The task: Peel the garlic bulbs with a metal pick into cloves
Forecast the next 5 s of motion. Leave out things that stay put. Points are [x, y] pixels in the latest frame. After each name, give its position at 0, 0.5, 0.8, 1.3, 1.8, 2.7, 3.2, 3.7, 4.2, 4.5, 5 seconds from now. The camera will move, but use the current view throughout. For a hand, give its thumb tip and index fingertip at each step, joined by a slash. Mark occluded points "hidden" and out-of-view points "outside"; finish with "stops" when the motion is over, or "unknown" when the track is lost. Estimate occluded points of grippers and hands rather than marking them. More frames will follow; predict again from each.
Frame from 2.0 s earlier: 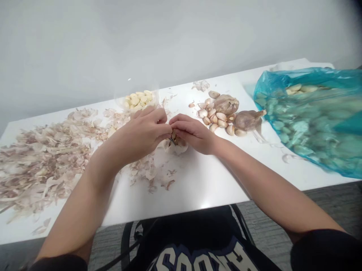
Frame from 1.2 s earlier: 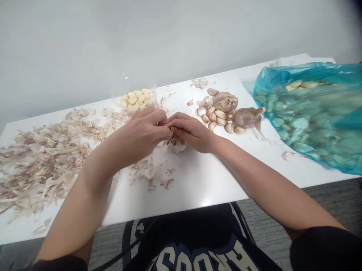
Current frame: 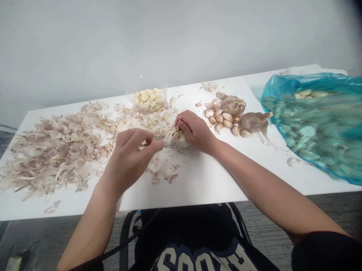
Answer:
thin metal pick: [161, 145] [165, 125] [165, 124] [168, 122] [166, 127] [163, 138] [167, 130] [169, 128] [166, 133] [157, 141] [163, 135]
left hand: [152, 145]/[159, 147] [159, 126]/[167, 133] [161, 125]/[166, 133] [163, 124]/[165, 132] [152, 124]/[166, 135] [152, 136]/[164, 141] [148, 125]/[162, 133] [150, 124]/[163, 132] [151, 128]/[162, 137] [147, 138]/[155, 145] [149, 129]/[161, 135]

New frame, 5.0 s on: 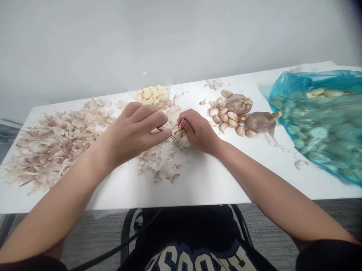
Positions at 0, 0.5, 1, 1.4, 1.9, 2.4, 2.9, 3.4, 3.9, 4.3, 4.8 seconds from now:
whitish garlic bulb: [183, 136] [183, 136] [182, 136] [182, 135] [184, 132] [185, 132] [188, 133] [191, 132] [190, 131] [186, 133] [186, 133]
thin metal pick: [165, 133] [167, 131] [161, 142] [155, 144] [159, 141] [160, 140] [162, 144] [169, 150] [165, 145] [169, 130] [171, 126]
left hand: [151, 127]/[164, 134] [152, 124]/[164, 134] [153, 139]/[158, 146] [148, 140]/[153, 145] [158, 141]/[162, 142] [161, 139]/[164, 143] [161, 144]/[167, 147] [161, 149]/[173, 155] [160, 145]/[172, 148] [164, 129]/[170, 134] [164, 125]/[170, 133]
right hand: [183, 120]/[181, 128] [183, 120]/[181, 127] [183, 119]/[181, 127] [185, 117]/[182, 125] [186, 112]/[183, 120] [187, 110]/[184, 119] [193, 108]/[187, 118] [202, 103]/[192, 116] [200, 105]/[192, 115] [191, 117]/[185, 124] [189, 119]/[183, 125]

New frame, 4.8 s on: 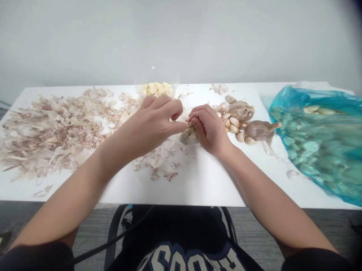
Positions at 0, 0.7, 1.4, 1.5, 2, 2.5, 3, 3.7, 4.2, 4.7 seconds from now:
whitish garlic bulb: [190, 132] [189, 131] [190, 127] [190, 127] [191, 127] [193, 127] stops
thin metal pick: [176, 123] [174, 132] [172, 140] [174, 140] [178, 134] hidden hidden [176, 130] [181, 131] [181, 131]
left hand: [170, 122]/[175, 131] [169, 131]/[172, 139] [163, 138]/[173, 142] [165, 138]/[176, 141] [165, 136]/[178, 138] [166, 136]/[178, 144] [166, 141]/[169, 151] [177, 133]/[179, 133] [181, 132]/[182, 132] [182, 131]/[184, 134]
right hand: [195, 119]/[188, 124] [196, 118]/[189, 123] [201, 112]/[194, 119] [201, 112]/[194, 119] [201, 112]/[195, 119] [203, 110]/[196, 118] [208, 106]/[201, 115] [204, 110]/[197, 118] stops

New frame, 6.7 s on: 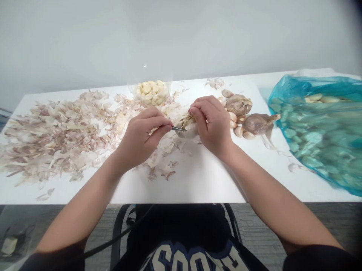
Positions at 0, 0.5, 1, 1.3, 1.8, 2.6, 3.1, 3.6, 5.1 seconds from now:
thin metal pick: [170, 127] [171, 130] [169, 143] [164, 130] [171, 123] [173, 131] [169, 135] [172, 134] [168, 124]
left hand: [169, 126]/[173, 129] [170, 128]/[175, 132] [169, 141]/[171, 145] [161, 131]/[167, 132] [168, 120]/[172, 124] [173, 129]/[174, 135] [166, 133]/[174, 136] [168, 135]/[175, 138] [167, 125]/[172, 125]
right hand: [195, 108]/[191, 116] [196, 108]/[190, 115] [201, 103]/[196, 113] [201, 102]/[196, 111] [200, 104]/[195, 113] [203, 102]/[197, 111] [205, 99]/[199, 109] stops

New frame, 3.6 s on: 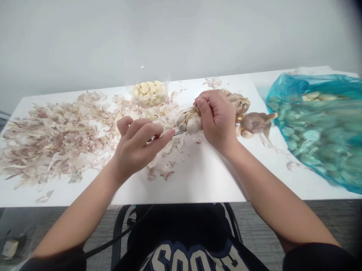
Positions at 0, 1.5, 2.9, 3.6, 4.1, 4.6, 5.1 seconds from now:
thin metal pick: [170, 135] [165, 125] [161, 130] [164, 127] [161, 129] [160, 118] [163, 118]
left hand: [166, 135]/[173, 139] [164, 125]/[170, 126] [157, 131]/[165, 130] [160, 126]/[166, 127] [158, 129]/[164, 131] [163, 118]/[166, 120] [168, 121]/[162, 121]

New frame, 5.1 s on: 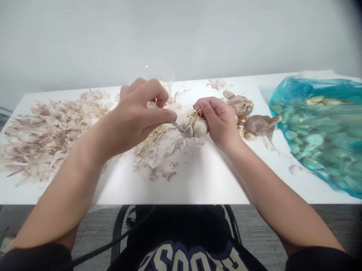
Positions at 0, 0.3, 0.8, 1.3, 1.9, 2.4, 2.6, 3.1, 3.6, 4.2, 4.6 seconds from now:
thin metal pick: [168, 118] [171, 118] [169, 120] [168, 126] [173, 129] [167, 133] [168, 128] [170, 125] [172, 129] [167, 130] [171, 128]
left hand: [174, 122]/[167, 122] [174, 118]/[170, 123] [172, 122]/[170, 126] [167, 126]/[170, 127] [166, 127]/[169, 137] [163, 134]/[169, 138] [164, 129]/[171, 128] [167, 125]/[172, 125] [169, 128]/[172, 131] [164, 131]/[169, 130] [170, 130]/[175, 128]
right hand: [201, 99]/[194, 111] [202, 98]/[195, 110] [201, 98]/[195, 110] [202, 97]/[195, 110] [201, 97]/[196, 111] [208, 92]/[199, 106] [207, 94]/[198, 107] [207, 93]/[198, 107] [205, 96]/[197, 109] [209, 93]/[200, 105] [211, 94]/[202, 107]

